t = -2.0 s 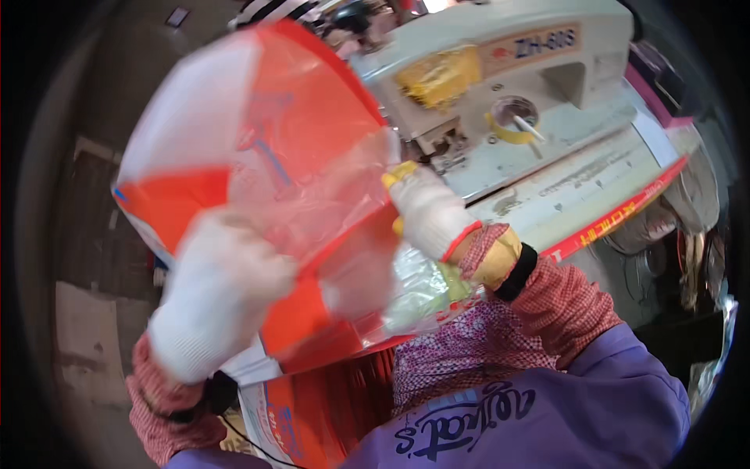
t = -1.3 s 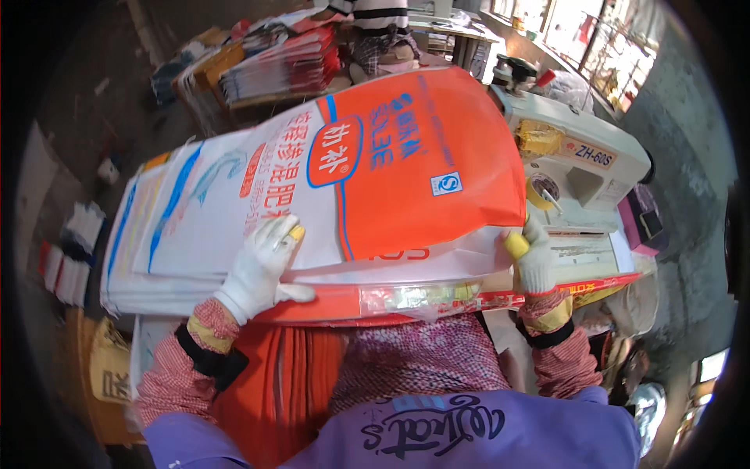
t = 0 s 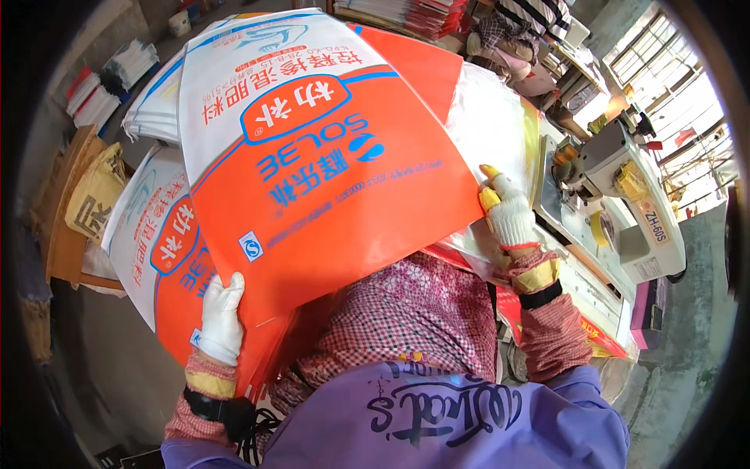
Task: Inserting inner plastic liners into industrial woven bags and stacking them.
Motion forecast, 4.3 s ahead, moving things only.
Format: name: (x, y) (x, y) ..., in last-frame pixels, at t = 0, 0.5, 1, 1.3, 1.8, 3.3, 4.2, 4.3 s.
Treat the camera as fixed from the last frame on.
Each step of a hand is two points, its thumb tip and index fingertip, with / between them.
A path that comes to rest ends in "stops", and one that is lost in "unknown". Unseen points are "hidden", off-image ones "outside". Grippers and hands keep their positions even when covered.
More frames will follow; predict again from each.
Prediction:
orange and white woven bag with clear liner: (316, 158) (251, 190) (155, 199) (158, 210) (141, 272) (256, 284) stops
orange and white woven bag with clear liner: (404, 70) (404, 70) (404, 70) (404, 70) (404, 70) (347, 94) (341, 101) (342, 97)
left hand: (250, 292)/(243, 268) (229, 288)/(226, 292) (223, 310)/(220, 325) (225, 296)/(219, 311) (217, 371)/(216, 374) (456, 160)/(454, 158) (415, 41)/(408, 45) (408, 27)/(403, 32)
right hand: (485, 190)/(485, 170) (402, 218)/(403, 181) (276, 116)/(277, 108) (469, 158)/(447, 123) (313, 198)/(307, 181) (505, 145)/(495, 161) (468, 134)/(476, 144) (475, 139)/(485, 147)

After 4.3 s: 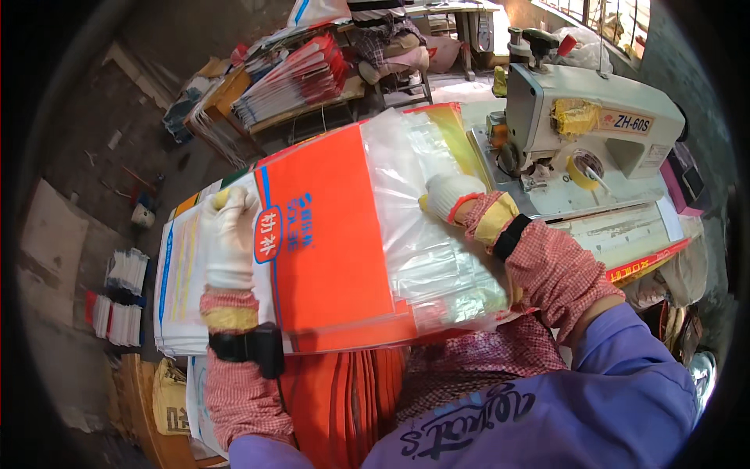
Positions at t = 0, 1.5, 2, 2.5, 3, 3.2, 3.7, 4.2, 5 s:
orange and white woven bag with clear liner: (291, 240) (299, 303) (307, 336) (300, 277) (376, 279) (395, 280) (381, 285) (365, 308) (466, 269)
left hand: (262, 192)/(263, 197) (387, 423)/(393, 421) (371, 220)/(376, 212) (329, 33)/(319, 33) (406, 36)/(387, 34) (413, 46)/(395, 42) (415, 39)/(401, 38) (412, 77)/(403, 74) (473, 156)/(474, 152)
right hand: (408, 202)/(424, 195) (367, 210)/(357, 200) (333, 256)/(328, 245) (371, 375)/(369, 374) (505, 297)/(505, 274) (523, 254)/(541, 216) (482, 268)/(474, 259) (476, 270)/(476, 260) (562, 335)/(557, 315)

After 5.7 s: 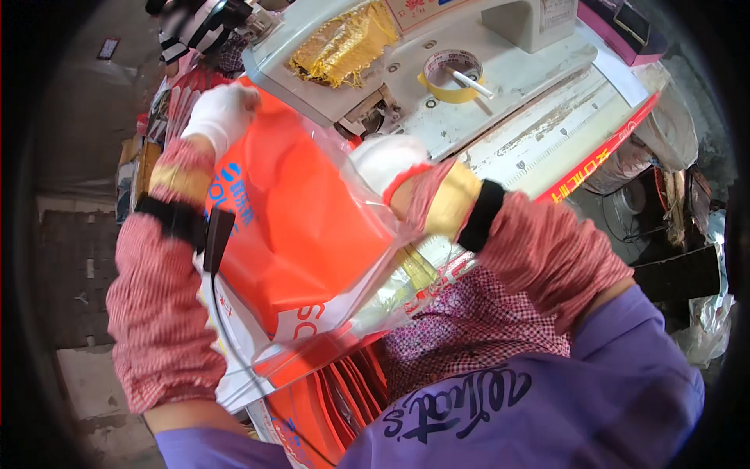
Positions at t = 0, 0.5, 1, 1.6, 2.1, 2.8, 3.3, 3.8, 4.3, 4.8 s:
orange and white woven bag with clear liner: (287, 229) (286, 179) (284, 257) (303, 279) (264, 229) (286, 215) (301, 233) (333, 230) (351, 304) (309, 304)
left hand: (249, 108)/(251, 104) (354, 286)/(370, 263) (392, 434)/(374, 433) (455, 419)/(449, 415) (333, 395)/(319, 371) (488, 369)/(469, 364) (472, 368)/(466, 364) (351, 354)/(335, 337) (444, 224)/(421, 213) (378, 248)/(371, 233)
right hand: (356, 189)/(353, 178) (371, 182)/(366, 170) (370, 185)/(366, 175) (385, 212)/(387, 197) (468, 188)/(465, 194) (402, 183)/(398, 194) (375, 151)/(381, 167) (427, 213)/(432, 215) (412, 223)/(414, 220) (412, 214)/(418, 202)

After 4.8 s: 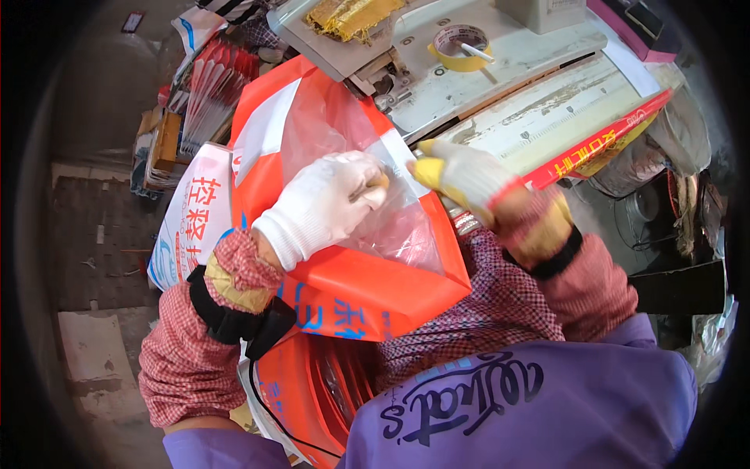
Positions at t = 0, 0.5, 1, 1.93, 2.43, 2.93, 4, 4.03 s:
orange and white woven bag with clear liner: (305, 252) (234, 167) (136, 189) (189, 308) (271, 292) (214, 330) (213, 373) (210, 380)
left hand: (375, 198)/(370, 185) (412, 241)/(384, 223) (272, 171)/(274, 169) (255, 296)/(245, 283) (215, 376)/(210, 367) (330, 379)/(312, 381) (297, 406)/(298, 398) (286, 410)/(289, 402)
right hand: (413, 174)/(421, 168) (409, 175)/(407, 171) (367, 190)/(353, 150) (413, 206)/(402, 193) (398, 415)/(370, 416) (237, 294)/(225, 285) (302, 202)/(283, 194) (299, 204)/(280, 196)

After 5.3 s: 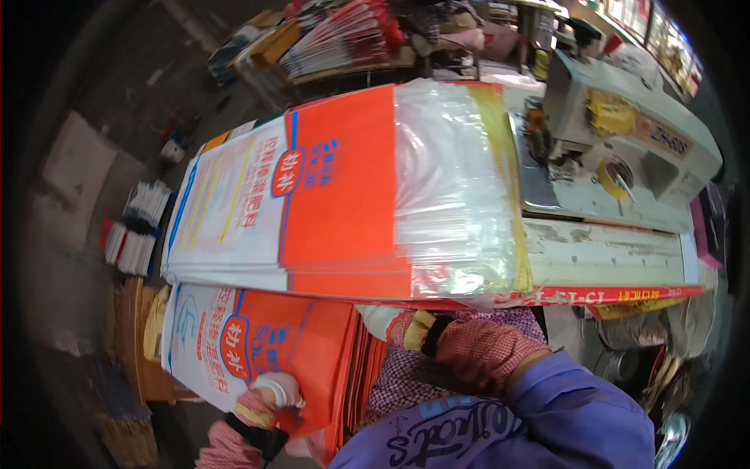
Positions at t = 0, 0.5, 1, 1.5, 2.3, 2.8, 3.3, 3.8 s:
orange and white woven bag with clear liner: (299, 193) (311, 185) (313, 191) (311, 192) (308, 250) (305, 239) (332, 211) (354, 230)
left hand: (295, 385)/(286, 376) (411, 204)/(406, 196) (408, 237)/(404, 231) (295, 145)/(291, 148) (411, 119)/(413, 108) (382, 79)/(366, 74) outside (471, 12)/(456, 3)
right hand: (368, 300)/(358, 281) (435, 285)/(416, 281) (436, 188)/(442, 197) (459, 191)/(466, 191) (358, 171)/(348, 149) (350, 239)/(353, 232) (421, 299)/(418, 288) (524, 229)/(529, 191)

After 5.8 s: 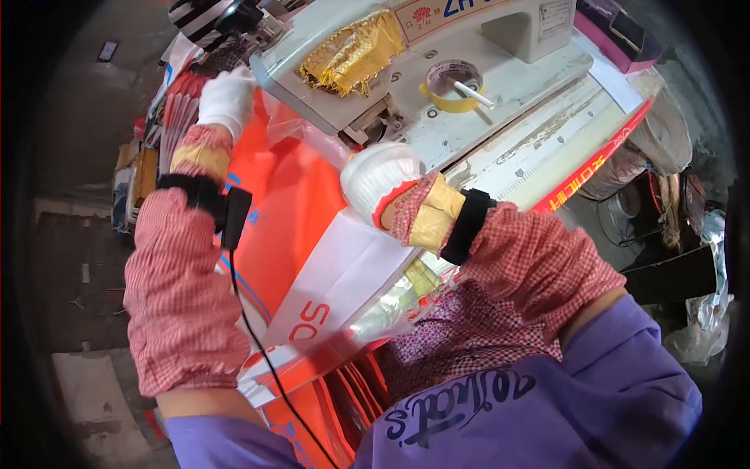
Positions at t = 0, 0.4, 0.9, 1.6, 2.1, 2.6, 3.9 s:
orange and white woven bag with clear liner: (287, 234) (256, 195) (295, 221) (314, 286) (300, 242) (339, 227) (301, 250)
left hand: (250, 96)/(249, 92) (421, 245)/(464, 203) (352, 374)/(278, 351) (443, 429)/(428, 423) (461, 398)/(447, 386) (491, 409)/(471, 392) (440, 382)/(438, 373)
right hand: (362, 195)/(356, 182) (358, 180)/(359, 172) (377, 181)/(372, 174) (413, 213)/(407, 187) (352, 209)/(355, 202) (389, 199)/(382, 207) (390, 214)/(386, 202)

